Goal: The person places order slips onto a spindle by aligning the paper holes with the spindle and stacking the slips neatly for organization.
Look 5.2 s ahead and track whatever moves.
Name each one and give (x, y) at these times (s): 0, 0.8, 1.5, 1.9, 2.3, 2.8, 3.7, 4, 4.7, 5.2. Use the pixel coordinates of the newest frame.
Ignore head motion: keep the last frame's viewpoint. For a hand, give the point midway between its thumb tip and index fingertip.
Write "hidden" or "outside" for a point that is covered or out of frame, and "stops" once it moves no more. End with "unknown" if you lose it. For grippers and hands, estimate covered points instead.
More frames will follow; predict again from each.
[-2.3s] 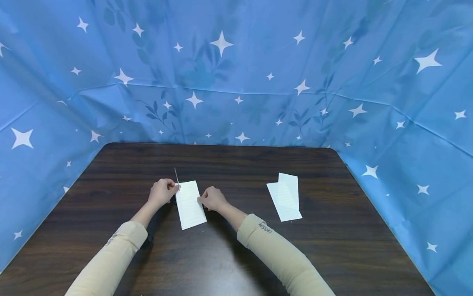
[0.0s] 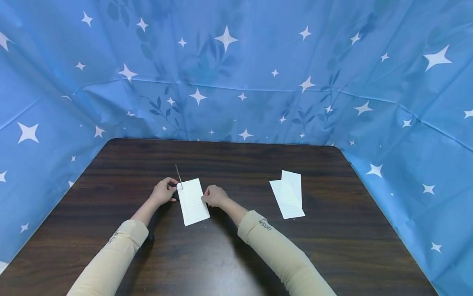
right hand: (207, 200) (207, 196) (221, 197) (229, 200) (244, 196) (262, 193) (283, 192) (289, 191) stops

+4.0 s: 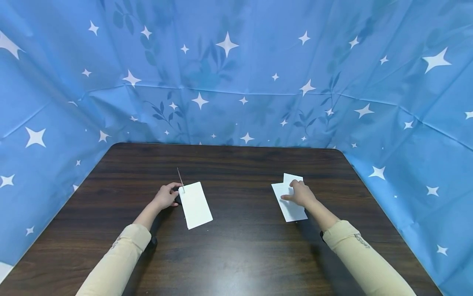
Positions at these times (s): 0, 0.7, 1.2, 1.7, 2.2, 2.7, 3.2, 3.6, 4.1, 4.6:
white paper order slip: (289, 204) (289, 204) (287, 203) (284, 201) (280, 197) (274, 197) (269, 195) (263, 195) (255, 193) (247, 192)
right hand: (290, 193) (292, 194) (289, 193) (286, 186) (287, 183) (281, 181) (274, 184) (268, 183) (260, 182) (252, 180)

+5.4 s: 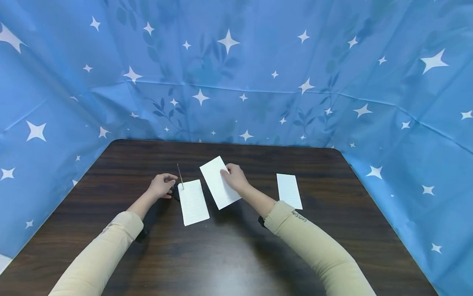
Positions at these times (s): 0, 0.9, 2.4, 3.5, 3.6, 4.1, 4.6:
white paper order slip: (220, 183) (193, 178) (192, 178) (189, 179) (189, 180) (191, 188) (191, 194)
left hand: (179, 180) (173, 162) (180, 164) (181, 166) (181, 167) (180, 174) (181, 178)
right hand: (226, 173) (200, 170) (198, 169) (198, 173) (198, 174) (201, 180) (202, 185)

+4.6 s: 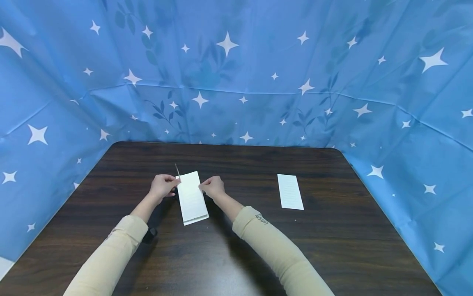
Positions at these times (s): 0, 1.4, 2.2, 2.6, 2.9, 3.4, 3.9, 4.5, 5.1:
right hand: (202, 188) (209, 193) (208, 193) (207, 189) (208, 189) (211, 190) (219, 193) (232, 187) (256, 182)

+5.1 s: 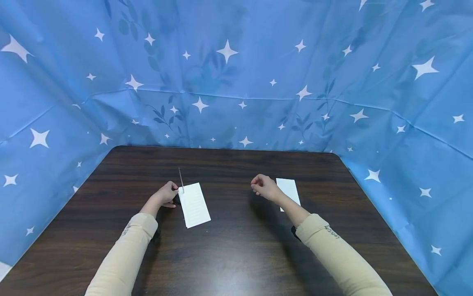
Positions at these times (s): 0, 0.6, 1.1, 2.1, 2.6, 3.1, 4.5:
white paper order slip: (290, 191) (290, 191) (290, 191) (288, 195) (289, 195) (286, 190) (249, 180)
right hand: (255, 186) (279, 183) (290, 183) (293, 196) (296, 196) (293, 185) (260, 183)

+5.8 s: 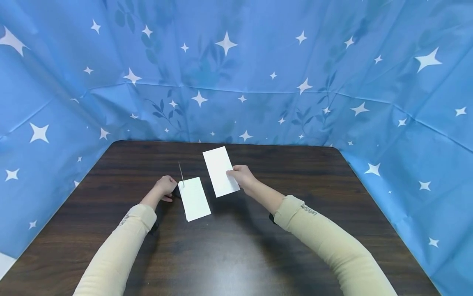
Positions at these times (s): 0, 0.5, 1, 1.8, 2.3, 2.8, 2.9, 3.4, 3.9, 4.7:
white paper order slip: (221, 172) (207, 171) (198, 173) (189, 173) (190, 174) (191, 173) (191, 174) (190, 173) (189, 173) (193, 186)
left hand: (177, 186) (173, 179) (172, 163) (181, 161) (181, 162) (182, 161) (182, 161) (181, 159) (181, 159) (181, 171)
right hand: (230, 173) (216, 173) (206, 172) (197, 174) (199, 175) (199, 174) (199, 174) (198, 174) (198, 177) (203, 186)

